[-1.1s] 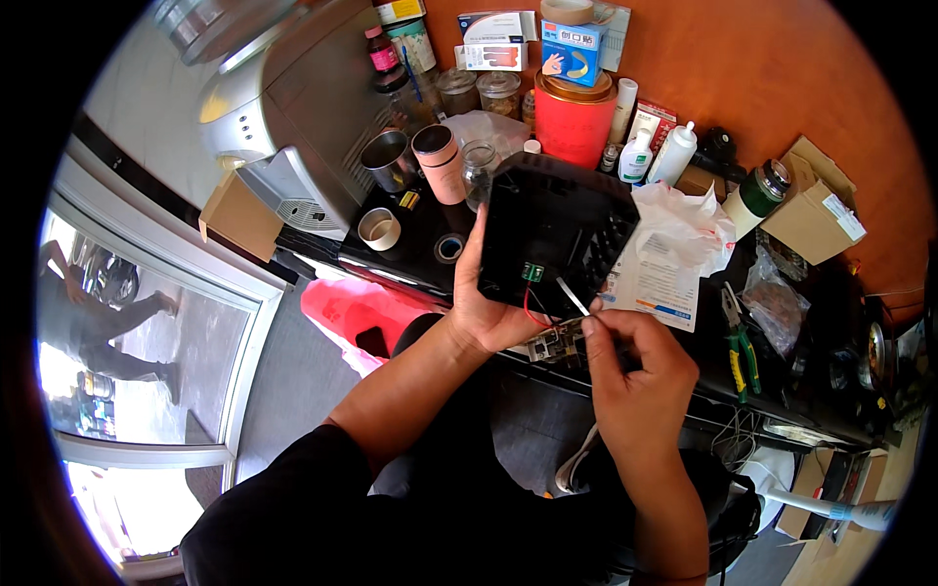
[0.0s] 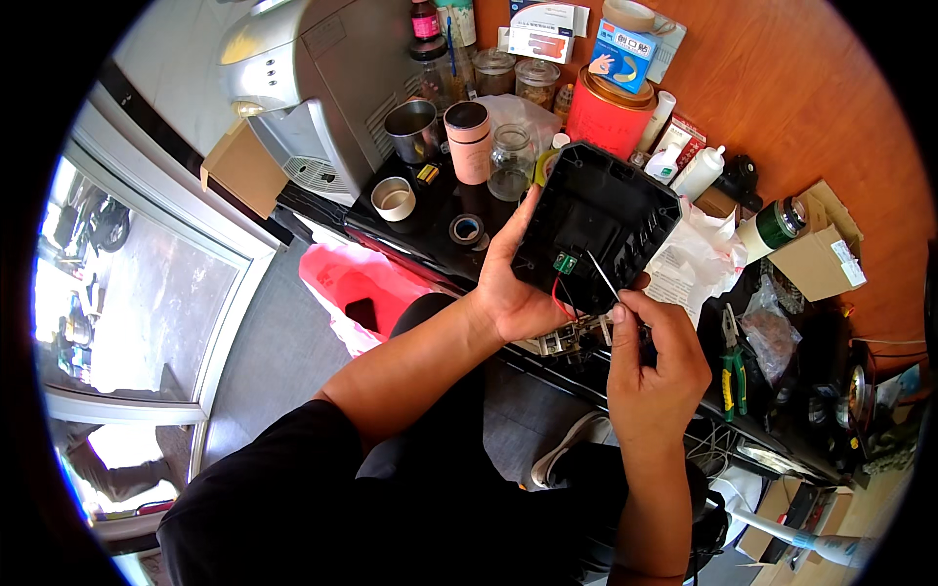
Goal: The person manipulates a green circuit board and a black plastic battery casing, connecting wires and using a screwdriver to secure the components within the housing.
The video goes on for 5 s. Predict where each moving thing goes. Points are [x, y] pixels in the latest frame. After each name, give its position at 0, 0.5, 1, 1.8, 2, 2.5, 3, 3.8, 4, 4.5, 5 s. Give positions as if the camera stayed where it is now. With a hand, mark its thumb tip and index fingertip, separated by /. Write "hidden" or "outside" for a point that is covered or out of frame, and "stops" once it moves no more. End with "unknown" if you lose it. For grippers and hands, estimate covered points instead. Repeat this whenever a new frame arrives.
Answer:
black plastic battery casing: [595, 227] [600, 234] [601, 235] [616, 260] [619, 263] [638, 300] [635, 299] [659, 290] [648, 292] [653, 298] [656, 298]
thin screwdriver: [616, 296] [611, 309] [607, 305] [614, 306] [622, 308] [675, 316] [723, 323] [727, 299] [728, 293] [729, 277] [731, 303]
green circuit board with wired connector: [566, 340] [564, 342] [561, 345] [557, 350] [558, 352] hidden hidden [563, 348] [556, 359] [578, 372] [580, 376]
left hand: [531, 182]/[625, 205] [535, 187]/[620, 204] [542, 193]/[623, 216] [562, 205]/[624, 226] [565, 209]/[626, 231] [635, 365]/[602, 208] [633, 374]/[584, 221] [596, 310]/[632, 263] [601, 313]/[632, 290] [601, 348]/[638, 278] [598, 351]/[646, 277]
right hand: [623, 308]/[629, 298] [624, 330]/[626, 315] [617, 325]/[619, 316] [624, 324]/[627, 313] [631, 325]/[634, 315] [736, 325]/[717, 307] [738, 331]/[692, 304] [717, 327]/[700, 293] [702, 307]/[690, 281] [699, 296]/[695, 274] [702, 295]/[697, 278]

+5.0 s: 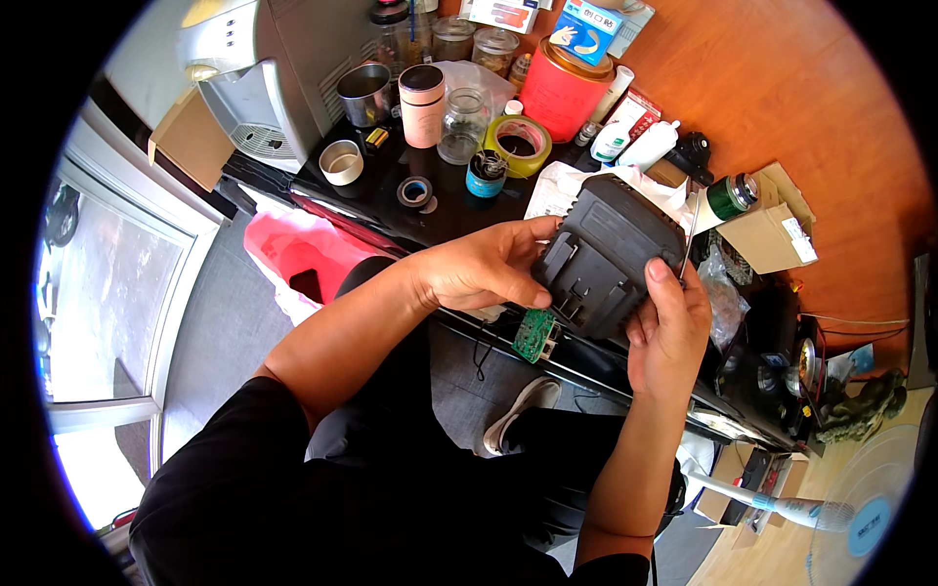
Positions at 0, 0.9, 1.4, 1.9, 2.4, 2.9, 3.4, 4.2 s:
black plastic battery casing: [610, 256] [604, 255] [607, 252] [565, 191] [546, 183] [509, 179] [516, 193] [516, 201]
thin screwdriver: [684, 264] [682, 258] [680, 263] [603, 278] [601, 255] [645, 256] [638, 260] [636, 261]
green circuit board with wired connector: [535, 334] [528, 332] [536, 337] [521, 303] [545, 307] [576, 314] [568, 311] [569, 318]
left hand: [553, 307]/[599, 238] [569, 309]/[597, 249] [560, 283]/[596, 240] [526, 207]/[568, 199] [506, 215]/[557, 194] [504, 169]/[574, 205] [484, 188]/[576, 216] [483, 223]/[577, 234]
right hand: [657, 255]/[650, 240] [649, 257]/[648, 239] [691, 266]/[655, 252] [577, 273]/[572, 264] [583, 262]/[578, 258] [628, 265]/[615, 255] [626, 265]/[606, 262] [614, 272]/[607, 266]

